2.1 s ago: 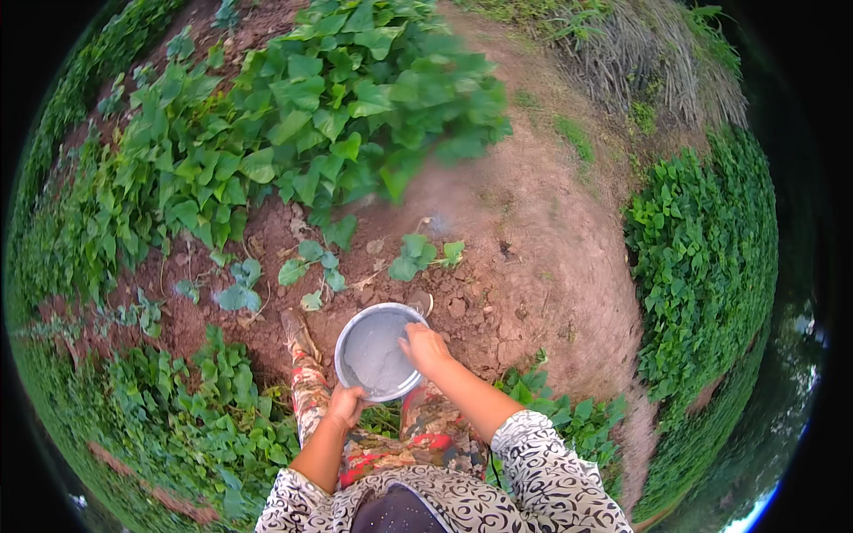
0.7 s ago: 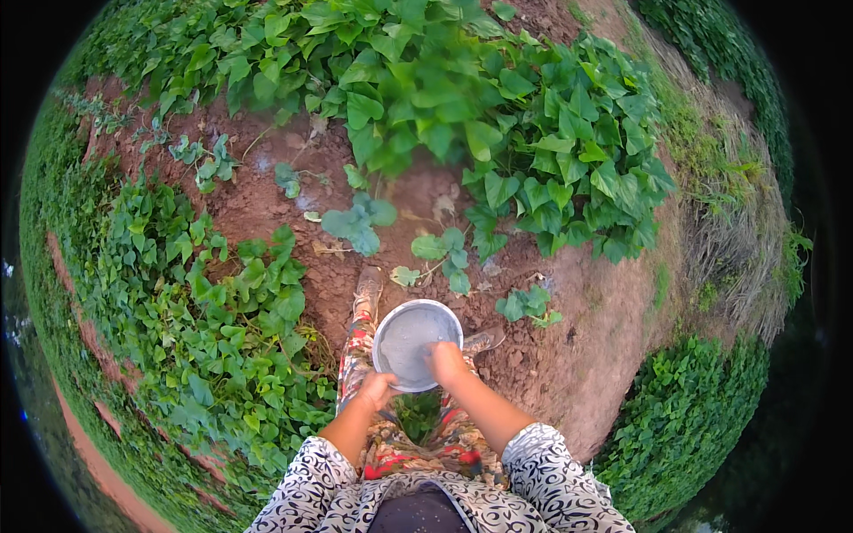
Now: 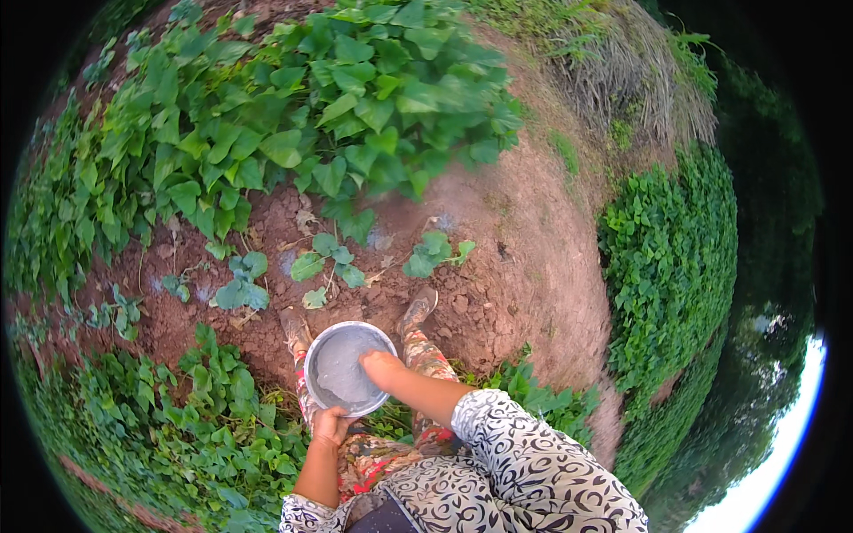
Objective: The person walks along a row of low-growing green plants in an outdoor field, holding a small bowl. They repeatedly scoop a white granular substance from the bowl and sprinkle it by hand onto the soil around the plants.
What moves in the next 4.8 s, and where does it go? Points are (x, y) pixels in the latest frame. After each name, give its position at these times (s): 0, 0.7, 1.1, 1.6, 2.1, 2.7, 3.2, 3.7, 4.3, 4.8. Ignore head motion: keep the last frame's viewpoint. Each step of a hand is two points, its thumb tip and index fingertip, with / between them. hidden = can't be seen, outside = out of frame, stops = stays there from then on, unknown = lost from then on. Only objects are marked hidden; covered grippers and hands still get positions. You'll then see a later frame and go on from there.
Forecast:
round metal bowl of grey-white granules: (350, 369) (388, 359) (438, 344) (614, 285) (683, 188) (655, 60) outside outside outside outside
left hand: (345, 409)/(341, 389) (375, 392)/(370, 374) (410, 376)/(412, 352) (587, 300)/(590, 288) (661, 186)/(658, 193) (645, 65)/(639, 61) outside outside outside outside
right hand: (369, 366)/(365, 360) (467, 259)/(470, 245) (548, 335)/(549, 323) (630, 284)/(631, 275) (674, 189)/(670, 183) (662, 67)/(658, 56) outside outside outside outside

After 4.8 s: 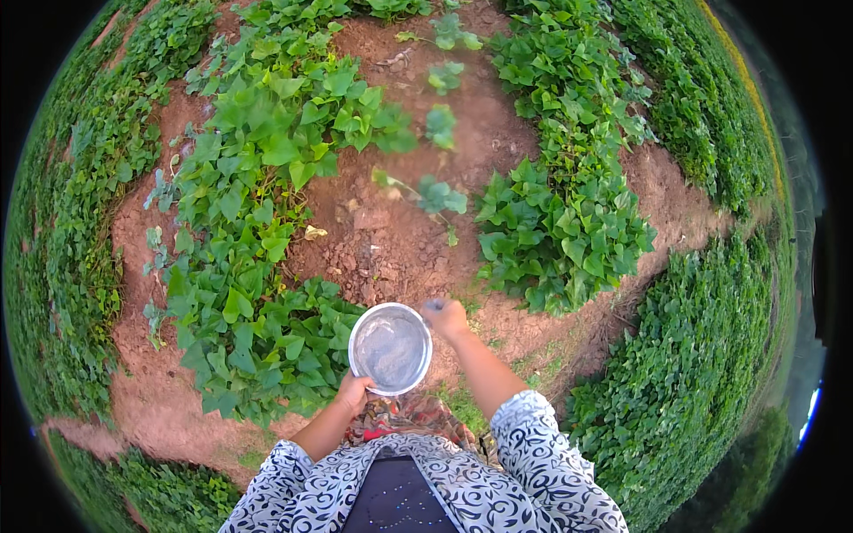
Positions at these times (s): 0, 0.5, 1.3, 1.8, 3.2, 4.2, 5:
round metal bowl of grey-white granules: (391, 349) (408, 321) (431, 252) (445, 187) (381, 39) (385, 6) outside
left hand: (373, 383)/(371, 363) (386, 357)/(387, 338) (420, 286)/(412, 270) (429, 218)/(425, 206) (349, 42)/(362, 47) (359, 3)/(363, 11) outside
right hand: (424, 310)/(428, 307) (407, 341)/(413, 333) (450, 234)/(454, 234) (447, 213)/(447, 206) (368, 51)/(375, 58) (379, 12)/(384, 18) outside

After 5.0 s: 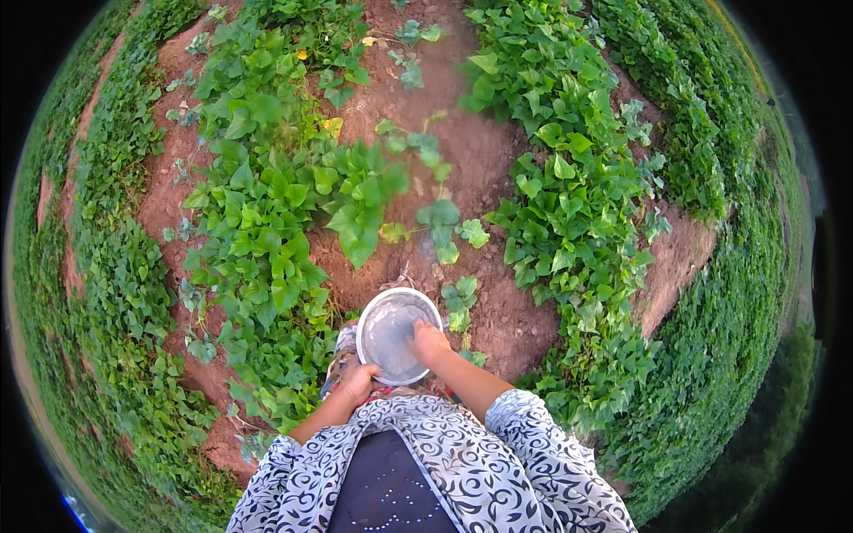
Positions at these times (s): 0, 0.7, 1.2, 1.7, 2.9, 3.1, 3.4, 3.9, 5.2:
round metal bowl of grey-white granules: (399, 336) (384, 265) (380, 227) (390, 180) (358, 67) (358, 58) (359, 44) (375, 6) outside
left hand: (379, 370)/(378, 349) (361, 295)/(362, 277) (353, 253)/(353, 237) (367, 204)/(367, 192) (336, 83)/(338, 82) (337, 68)/(337, 70) (338, 48)/(339, 53) (351, 10)/(355, 16) outside
right hand: (408, 339)/(415, 330) (407, 255)/(411, 256) (391, 220)/(400, 214) (398, 200)/(402, 199) (359, 81)/(365, 85) (382, 50)/(385, 55) (404, 37)/(405, 41) (368, 17)/(377, 21) outside

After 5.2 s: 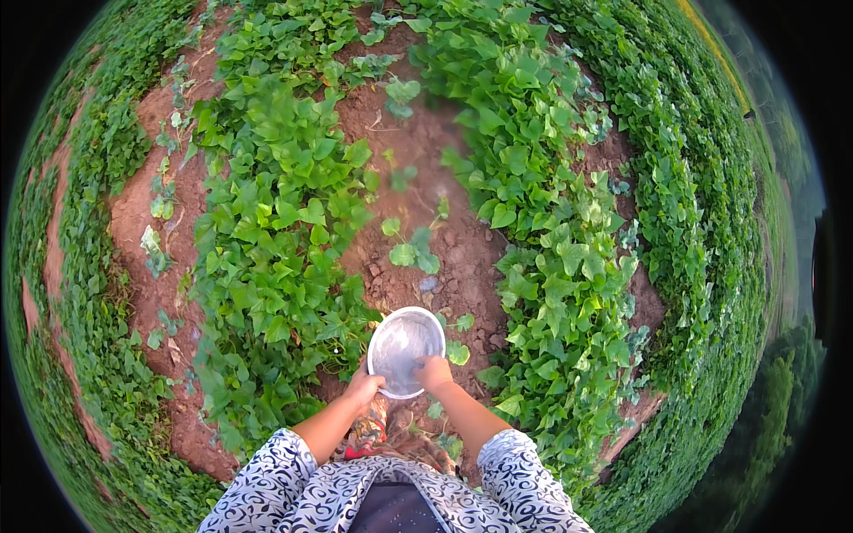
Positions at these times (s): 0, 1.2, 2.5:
round metal bowl of grey-white granules: (407, 352) (369, 246) (360, 94)
left hand: (383, 382)/(382, 361) (347, 279)/(345, 260) (335, 105)/(338, 104)
right hand: (412, 371)/(417, 363) (380, 264)/(383, 260) (367, 103)/(375, 108)

